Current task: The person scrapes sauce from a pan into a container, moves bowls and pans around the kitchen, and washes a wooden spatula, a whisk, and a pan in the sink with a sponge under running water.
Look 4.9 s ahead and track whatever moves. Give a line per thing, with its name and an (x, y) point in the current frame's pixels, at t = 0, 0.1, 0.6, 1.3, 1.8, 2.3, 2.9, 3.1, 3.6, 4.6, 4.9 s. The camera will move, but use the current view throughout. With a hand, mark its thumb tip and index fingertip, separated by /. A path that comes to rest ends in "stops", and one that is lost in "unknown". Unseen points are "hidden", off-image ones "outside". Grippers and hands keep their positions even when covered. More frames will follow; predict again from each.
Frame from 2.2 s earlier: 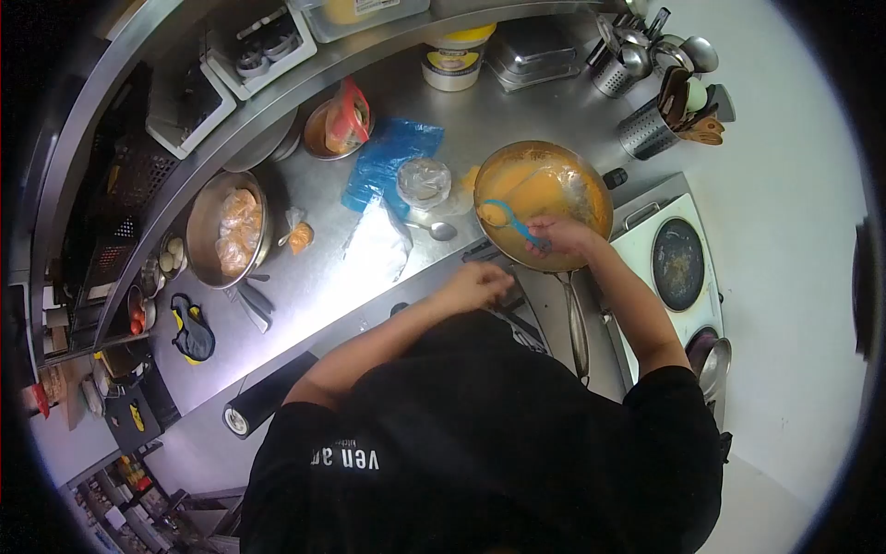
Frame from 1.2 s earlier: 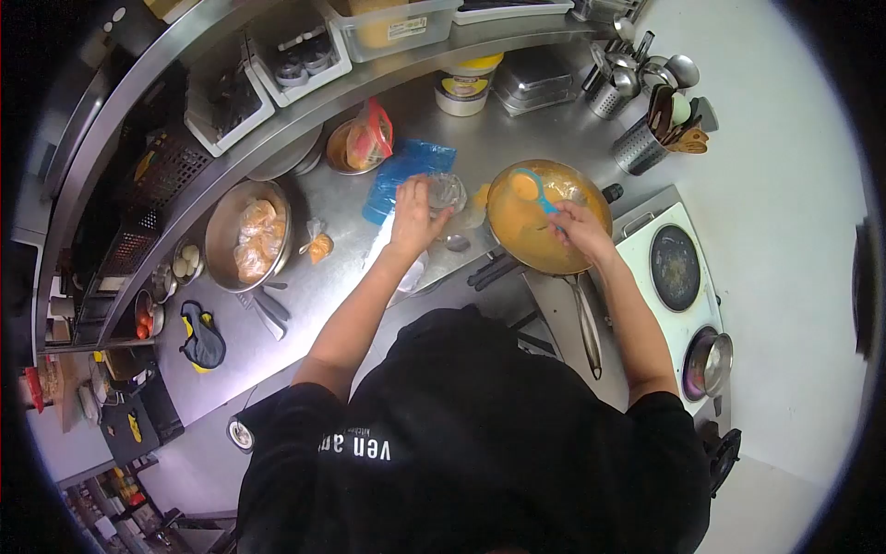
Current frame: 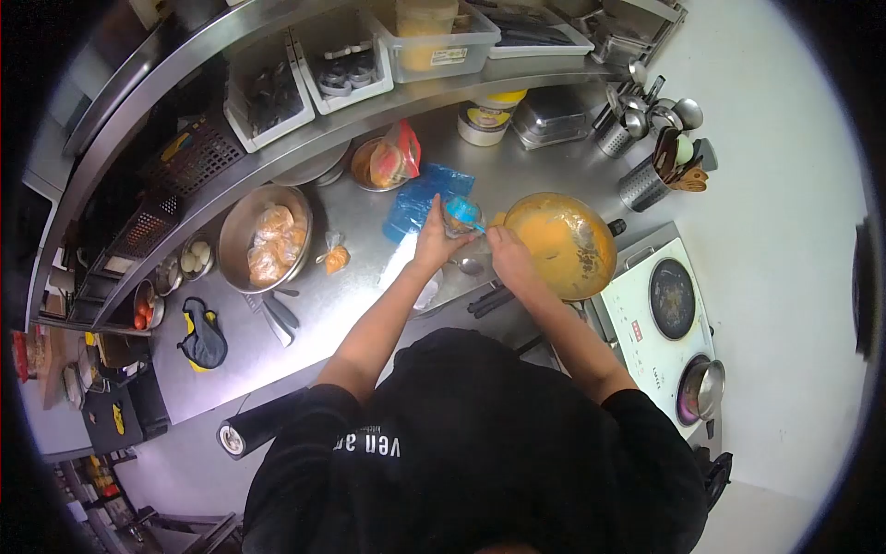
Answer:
blue plastic measuring scoop: (469, 216) (469, 217) (470, 215) (654, 325) outside hidden hidden hidden hidden hidden hidden
left hand: (473, 239)/(433, 194) (471, 241)/(432, 195) (471, 241)/(432, 197) (572, 318)/(578, 268) (581, 553)/outside outside/(611, 553) (424, 503)/(404, 500) (279, 435)/(249, 424) (124, 322)/(112, 324) (83, 249)/(84, 252) (219, 329)/(212, 306)
right hand: (496, 244)/(491, 235) (494, 246)/(489, 236) (491, 241)/(490, 235) (640, 353)/(637, 344) outside outside (473, 429)/(475, 416) (309, 393)/(301, 383) (208, 322)/(194, 322) (148, 305)/(143, 299) (197, 316)/(207, 290)

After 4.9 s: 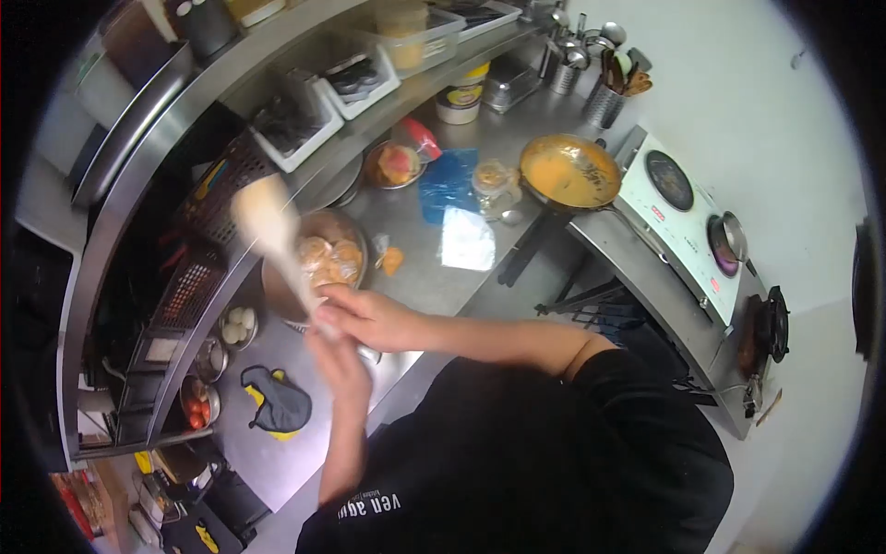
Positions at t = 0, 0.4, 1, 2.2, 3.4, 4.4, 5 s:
large steel frying pan: (569, 173) (569, 173) (567, 169) (546, 161) (492, 153) (463, 144) (460, 141)
cream-colored spatula: (285, 255) (621, 160) (669, 169) (566, 84) (518, 101) (506, 63) (484, 67)
left hand: (341, 332)/(321, 313) (572, 239)/(575, 246) (615, 202)/(614, 212) (566, 236)/(554, 235) (504, 247)/(494, 245) (516, 235)/(505, 237) (511, 233)/(499, 234)
right hand: (321, 315)/(315, 294) (615, 184)/(602, 181) (680, 186)/(668, 184) (585, 77)/(580, 76) (530, 115)/(531, 117) (520, 66)/(511, 62) (498, 57)/(490, 56)

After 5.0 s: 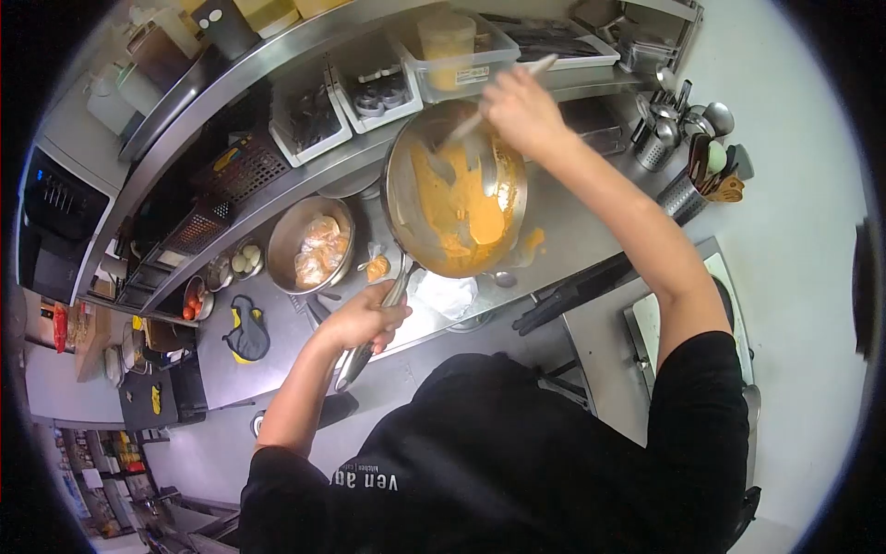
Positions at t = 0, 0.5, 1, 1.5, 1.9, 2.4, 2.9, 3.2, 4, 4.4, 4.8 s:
large steel frying pan: (455, 188) (455, 184) (460, 168) (476, 168) (483, 173) (480, 171) (479, 171) (477, 172) (498, 172) (502, 175) (508, 181)
cream-colored spatula: (480, 116) (504, 149) (541, 168) (547, 194) (549, 183) (533, 136) (513, 140) (513, 128) (538, 181) (551, 204) (557, 193)
left hand: (410, 312)/(401, 308) (413, 304)/(405, 302) (412, 289)/(402, 283) (413, 283)/(406, 275) (415, 282)/(405, 277) (415, 281)/(406, 275) (415, 282)/(405, 275) (414, 281)/(405, 274) (416, 280)/(408, 272) (415, 279)/(408, 268) (418, 278)/(412, 265)
right hand: (501, 108)/(495, 104) (513, 139)/(517, 141) (560, 163)/(557, 160) (562, 191)/(556, 189) (567, 184)/(558, 181) (548, 142)/(540, 132) (528, 145)/(523, 141) (523, 139)/(514, 131) (547, 184)/(543, 180) (566, 210)/(562, 204) (570, 203)/(567, 198)

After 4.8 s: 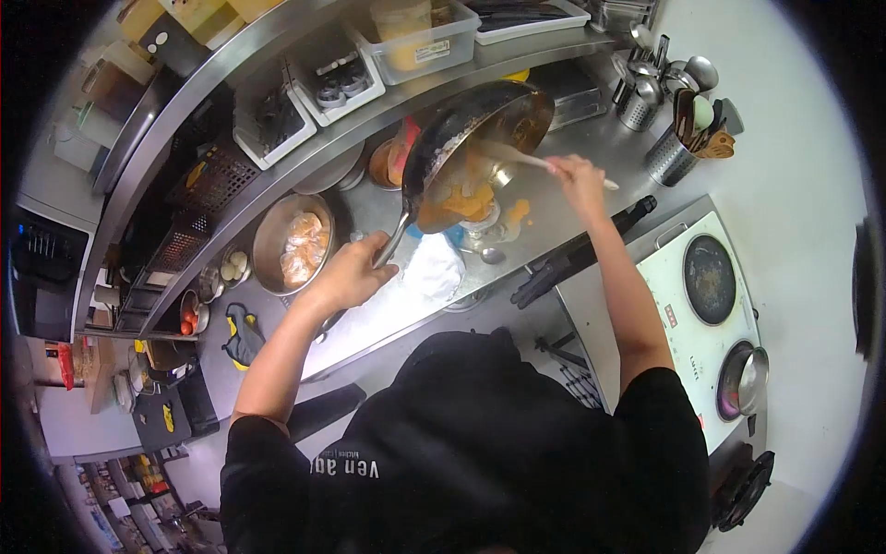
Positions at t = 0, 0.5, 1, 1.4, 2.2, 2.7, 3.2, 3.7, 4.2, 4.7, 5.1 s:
cream-colored spatula: (534, 162) (527, 198) (498, 168) (498, 160) (519, 186) (521, 195) (531, 207) (565, 138) (540, 147) (516, 191) (519, 209)
right hand: (550, 171)/(546, 165) (536, 201)/(532, 195) (508, 180)/(488, 170) (496, 184)/(483, 169) (528, 197)/(518, 185) (532, 203)/(519, 191) (544, 215)/(534, 205) (566, 148)/(557, 135) (548, 153)/(546, 153) (531, 199)/(525, 189) (543, 215)/(534, 207)

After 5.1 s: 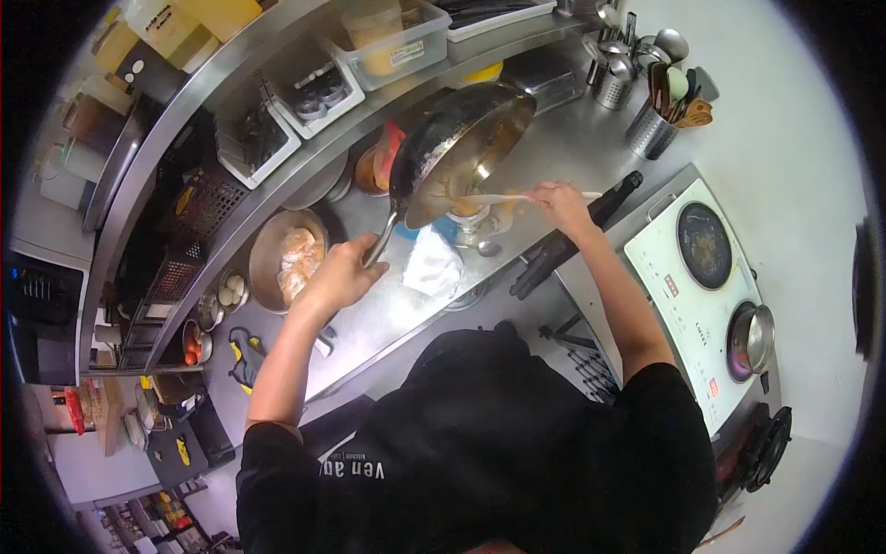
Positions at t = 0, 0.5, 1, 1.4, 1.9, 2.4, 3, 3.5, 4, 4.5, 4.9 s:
large steel frying pan: (461, 154) (436, 150) (418, 145) (425, 142) (439, 141) (449, 139) (450, 143) (443, 138) (450, 138) (456, 124) (447, 127)
cream-colored spatula: (509, 198) (503, 172) (461, 99) (411, 97) (441, 98) (471, 137) (500, 76) (528, 137) (484, 201) (508, 200) (506, 206)
left hand: (387, 262)/(375, 252) (383, 270)/(376, 263) (374, 271)/(372, 269) (378, 265)/(375, 262) (386, 262)/(382, 256) (389, 258)/(385, 251) (388, 262)/(382, 259) (387, 263)/(382, 256) (399, 254)/(394, 245) (392, 242)/(386, 228) (385, 243)/(379, 229)
right hand: (534, 201)/(525, 194) (522, 193)/(515, 177) (485, 116)/(470, 99) (438, 103)/(410, 99) (443, 128)/(450, 122) (476, 155)/(481, 154) (510, 88)/(511, 86) (553, 148)/(535, 134) (498, 213)/(492, 200) (522, 208)/(514, 197) (522, 211)/(512, 201)

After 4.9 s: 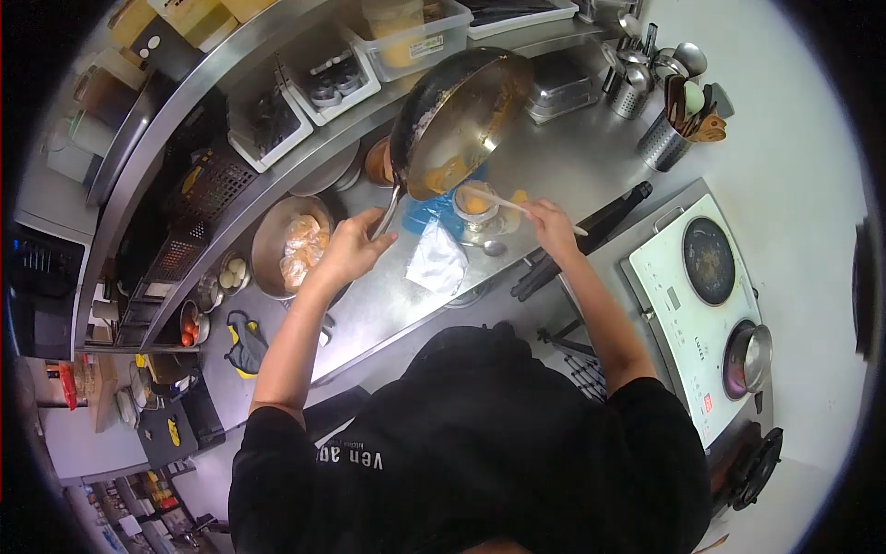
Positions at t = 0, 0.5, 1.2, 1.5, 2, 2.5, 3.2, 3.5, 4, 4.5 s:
large steel frying pan: (462, 123) (469, 123) (479, 118) (471, 109) (461, 115) (466, 121) (631, 318) (616, 538) outside outside
cream-colored spatula: (515, 206) (514, 179) (508, 204) (508, 209) (510, 200) (499, 207) (588, 342) (572, 506) outside outside
left hand: (392, 236)/(386, 221) (399, 238)/(396, 224) (407, 226)/(401, 207) (403, 223)/(393, 206) (395, 228)/(388, 212) (400, 228)/(393, 214) (478, 354)/(492, 339) (530, 505)/(541, 497) outside outside
right hand: (531, 213)/(522, 202) (529, 190)/(521, 176) (521, 217)/(515, 205) (527, 223)/(518, 208) (529, 213)/(521, 199) (519, 226)/(514, 209) (571, 412)/(583, 398) (535, 553)/(554, 546) outside outside

